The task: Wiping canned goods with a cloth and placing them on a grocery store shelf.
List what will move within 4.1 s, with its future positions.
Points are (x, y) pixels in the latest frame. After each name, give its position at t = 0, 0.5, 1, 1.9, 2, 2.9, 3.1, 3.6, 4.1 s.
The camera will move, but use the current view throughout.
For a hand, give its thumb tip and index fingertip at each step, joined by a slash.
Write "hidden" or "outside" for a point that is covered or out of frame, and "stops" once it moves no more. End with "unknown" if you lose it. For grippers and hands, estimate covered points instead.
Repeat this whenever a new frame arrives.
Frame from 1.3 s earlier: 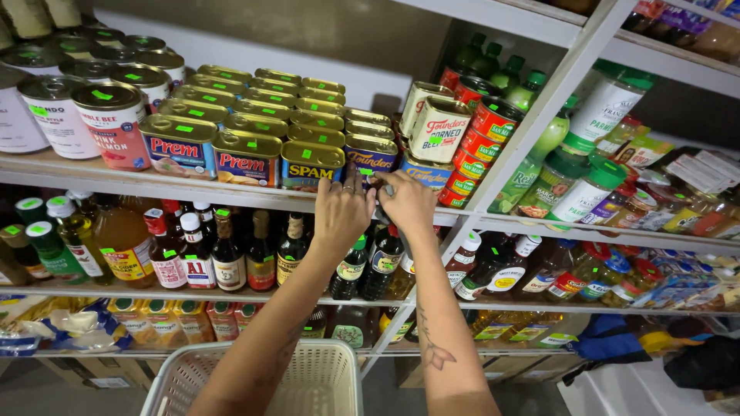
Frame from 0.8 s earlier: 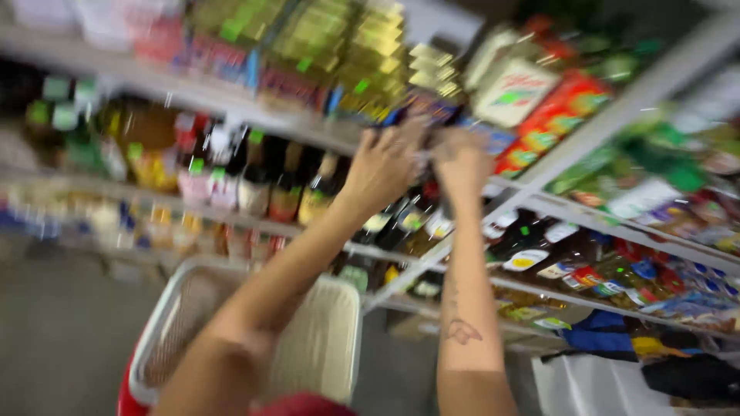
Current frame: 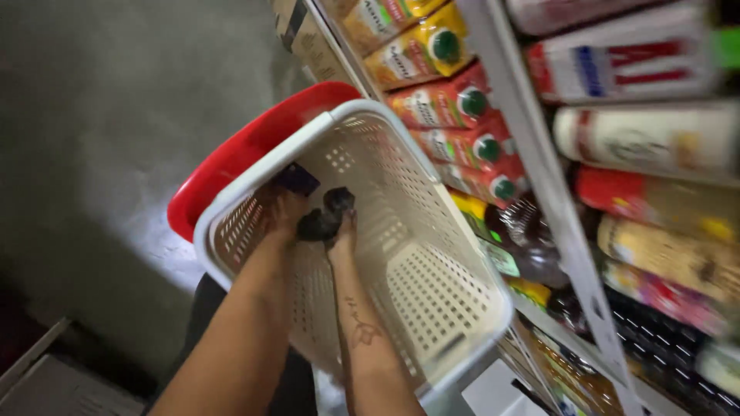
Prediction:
dark grey cloth: (325, 217) (324, 202) (346, 280) (597, 288) (640, 346) outside (674, 382) outside (652, 398)
purple Founders luncheon meat can: (296, 179) (325, 202) (368, 236) hidden hidden outside outside outside (665, 352)
left hand: (288, 193)/(284, 184) (301, 194)/(300, 176) (369, 231)/(352, 201) (598, 293)/(582, 303) (614, 320)/(592, 330) outside/(666, 396) outside/(698, 405) outside/(688, 383) (663, 378)/(650, 372)
right hand: (350, 205)/(349, 207) (326, 198)/(320, 200) (401, 261)/(368, 242) (550, 346)/(560, 333) (601, 363)/(639, 346) outside outside/(615, 383) outside outside/(645, 413)

